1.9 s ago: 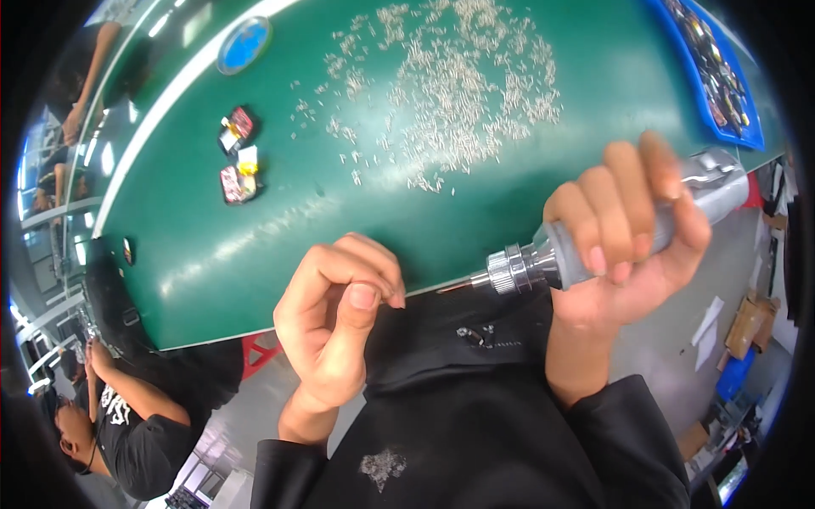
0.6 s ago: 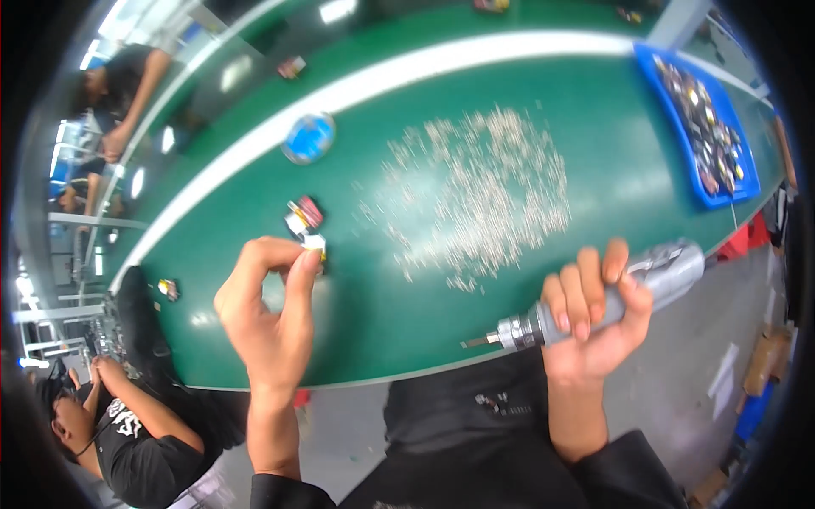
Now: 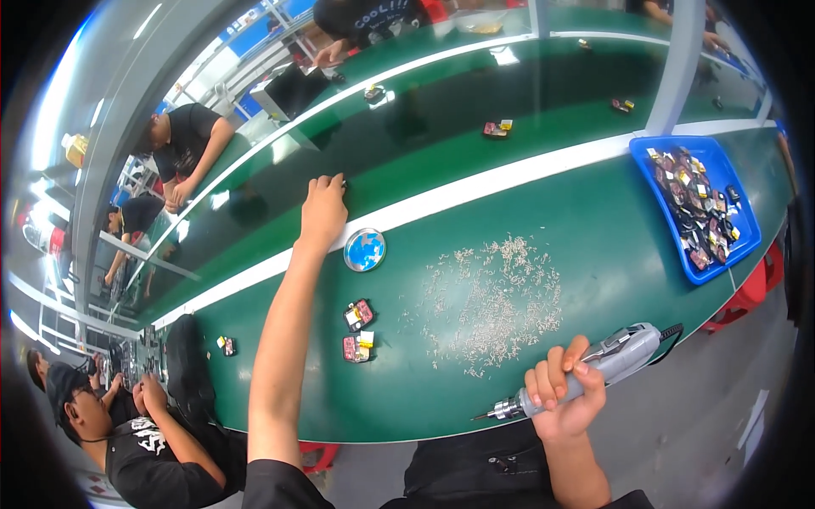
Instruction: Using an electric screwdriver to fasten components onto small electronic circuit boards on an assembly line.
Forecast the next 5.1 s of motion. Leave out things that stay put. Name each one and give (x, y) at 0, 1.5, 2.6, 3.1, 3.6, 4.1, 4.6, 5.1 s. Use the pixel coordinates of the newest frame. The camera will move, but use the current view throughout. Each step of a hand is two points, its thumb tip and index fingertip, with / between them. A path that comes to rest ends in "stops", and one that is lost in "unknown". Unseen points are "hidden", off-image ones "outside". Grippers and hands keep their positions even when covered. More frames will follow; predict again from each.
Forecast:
grey electric screwdriver: (579, 375) (511, 423) (484, 379) (540, 370) (576, 373) (583, 378) (556, 401) (543, 402)
red circuit board in black case with battery: (341, 185) (456, 400) (462, 400) (439, 408) (245, 342) stops
left hand: (340, 192)/(336, 175) (439, 421)/(445, 396) (439, 415)/(448, 395) (403, 417)/(413, 390) (385, 335)/(388, 319) (402, 369)/(401, 370) (452, 426)/(457, 426) (448, 422)/(456, 429)
right hand: (582, 362)/(573, 366) (490, 424)/(483, 424) (499, 356)/(499, 371) (574, 347)/(552, 329) (596, 353)/(584, 355) (601, 356)/(587, 360) (610, 371)/(596, 364) (597, 378)/(580, 369)

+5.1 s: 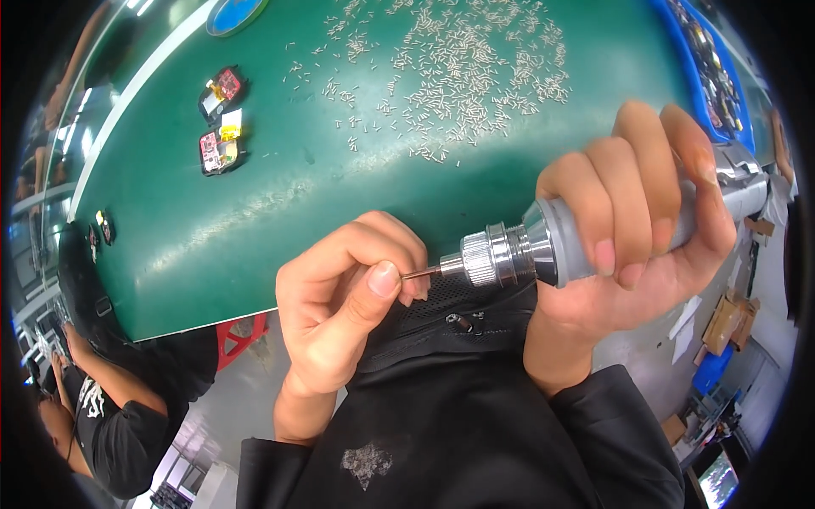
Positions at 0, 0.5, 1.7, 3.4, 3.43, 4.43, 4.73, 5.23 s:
grey electric screwdriver: (611, 229) (643, 199) (624, 190) (522, 279) (539, 277) (508, 158) (362, 223) (649, 181)
red circuit board in black case with battery: hidden hidden (275, 18) (390, 225) (391, 226) (390, 226) (370, 251) (109, 227)
tiny silver screw: (402, 277) (442, 248) (459, 246) hidden hidden hidden hidden hidden
left hand: (395, 272)/(411, 284) (426, 251)/(422, 264) (265, 57)/(274, 3) (378, 277)/(378, 223) (378, 277)/(380, 221) (380, 268)/(381, 227) (365, 299)/(365, 243) (166, 229)/(127, 200)
right hand: (725, 198)/(710, 169) (721, 183)/(704, 162) (632, 174)/(618, 172) (530, 294)/(501, 278) (580, 294)/(537, 278) (663, 65)/(595, 127) (354, 229)/(397, 229) (688, 171)/(660, 169)

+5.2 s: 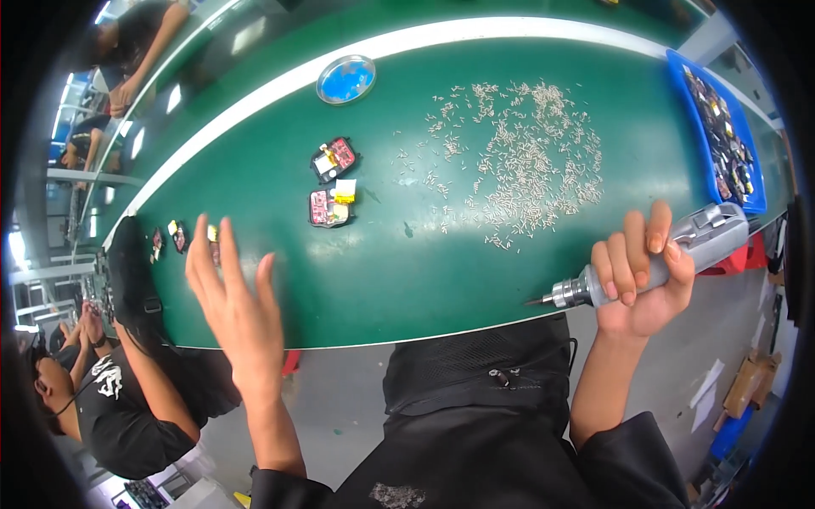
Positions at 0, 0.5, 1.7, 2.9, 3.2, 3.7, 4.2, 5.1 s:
grey electric screwdriver: (649, 263) (630, 272) (630, 455) (633, 331) (633, 330) (628, 306) (642, 275) (622, 295)
red circuit board in black case with battery: outside outside outside outside outside outside outside (460, 284)
tiny silver screw: hidden hidden (414, 298) (478, 347) (483, 349) (502, 328) (521, 304) (500, 346)
left hand: (257, 258)/(229, 223) (379, 144)/(383, 126) (404, 302)/(403, 297) (476, 342)/(485, 344) (486, 344)/(484, 349) (491, 327)/(494, 326) (363, 98)/(365, 102) (436, 317)/(458, 269)
right hand: (678, 253)/(658, 255) (650, 252)/(637, 258) (706, 477)/outside (718, 343)/(710, 315) (705, 350)/(705, 314) (699, 298)/(692, 277) (661, 254)/(650, 252) (647, 277)/(639, 281)

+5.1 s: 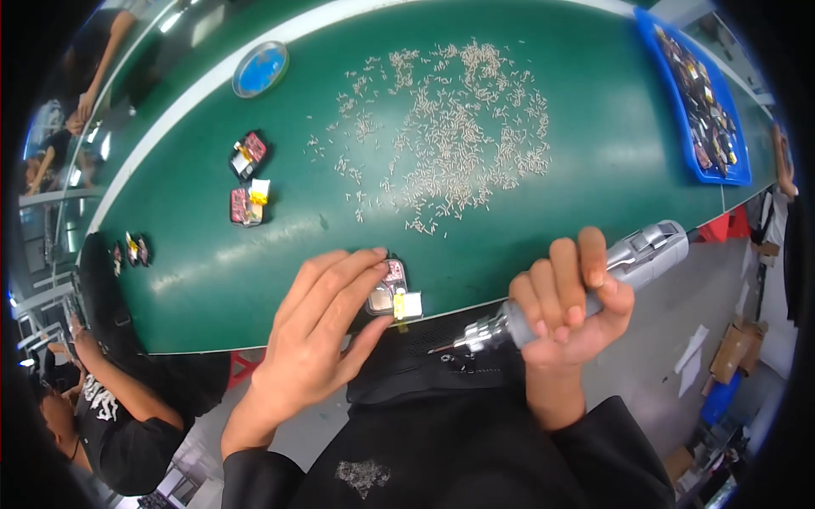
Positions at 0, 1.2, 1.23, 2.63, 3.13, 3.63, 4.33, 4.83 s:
grey electric screwdriver: (573, 295) (571, 324) (573, 313) (601, 296) (580, 273) (592, 270) (588, 319) (563, 334)
red circuit board in black case with battery: (388, 286) (415, 309) (415, 310) (321, 301) hidden hidden hidden hidden
left hand: (373, 317)/(385, 270) (387, 329)/(403, 297) (386, 330)/(402, 297) (319, 316)/(316, 279) (300, 149)/(301, 123) (284, 168)/(283, 158) (399, 334)/(401, 331) (398, 351)/(416, 350)
right hand: (604, 275)/(594, 280) (668, 350)/(641, 340) (681, 329)/(651, 321) (650, 320)/(624, 310) (605, 256)/(588, 262) (604, 258)/(587, 267) (680, 299)/(662, 296) (666, 337)/(650, 313)

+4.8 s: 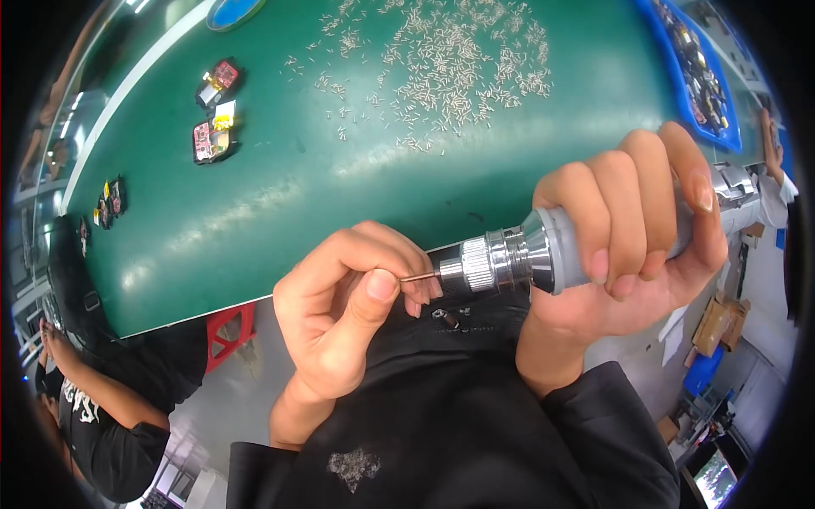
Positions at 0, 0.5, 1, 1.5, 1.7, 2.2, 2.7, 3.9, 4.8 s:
grey electric screwdriver: (605, 238) (601, 228) (585, 174) (587, 185) (592, 185) (572, 203) (499, 271) (528, 176) (629, 179)
red circuit board in black case with battery: outside outside outside outside outside (340, 191) (382, 215) (391, 230) (168, 230)
tiny silver screw: (402, 280) (434, 260) (408, 223) (411, 250) (419, 247) (402, 275) hidden hidden hidden
left hand: (387, 278)/(409, 280) (426, 259)/(421, 266) (204, 32)/(206, 34) outside outside (315, 239)/(328, 186) (353, 257)/(360, 208) (376, 266)/(377, 226) (184, 245)/(157, 210)
right hand: (724, 232)/(705, 201) (711, 225)/(690, 197) (619, 148)/(602, 157) (594, 170)/(578, 178) (596, 169)/(579, 178) (609, 171)/(593, 182) (461, 268)/(447, 273) (665, 104)/(610, 148) (671, 158)/(646, 154)

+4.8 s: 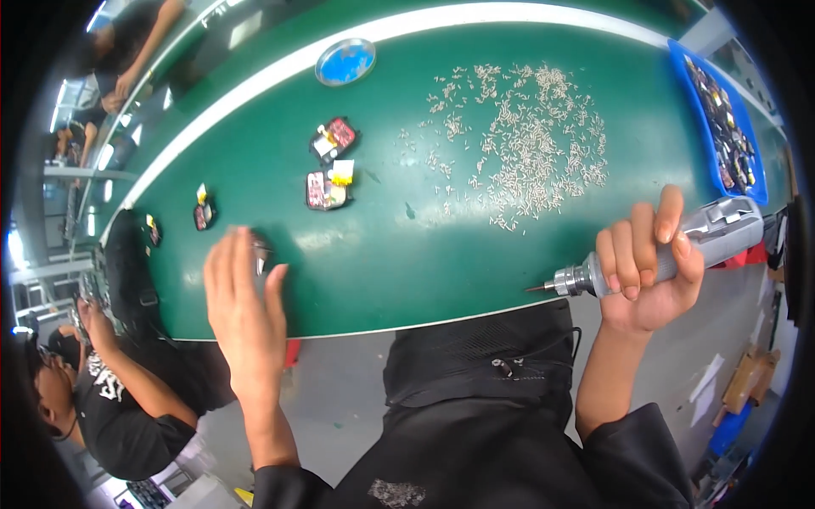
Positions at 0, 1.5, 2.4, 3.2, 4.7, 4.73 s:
grey electric screwdriver: (656, 256) (638, 293) (630, 267) (633, 254) (617, 275) (617, 274)
red circuit board in black case with battery: (260, 252) (186, 248) stops
red circuit board in black case with battery: outside outside outside (432, 161) (475, 266) (476, 266)
tiny silver screw: hidden (492, 316) (494, 301) (502, 298) (496, 307) (497, 307)
left hand: (279, 270)/(263, 234) (487, 308)/(491, 313) (372, 8)/outside (412, 200)/(425, 143) (449, 281)/(469, 251) (450, 282)/(471, 251)
right hand: (687, 238)/(669, 236) (721, 281)/(707, 257) (646, 242)/(633, 244) (639, 244)/(626, 247) (654, 239)/(640, 243) (655, 239)/(640, 243)

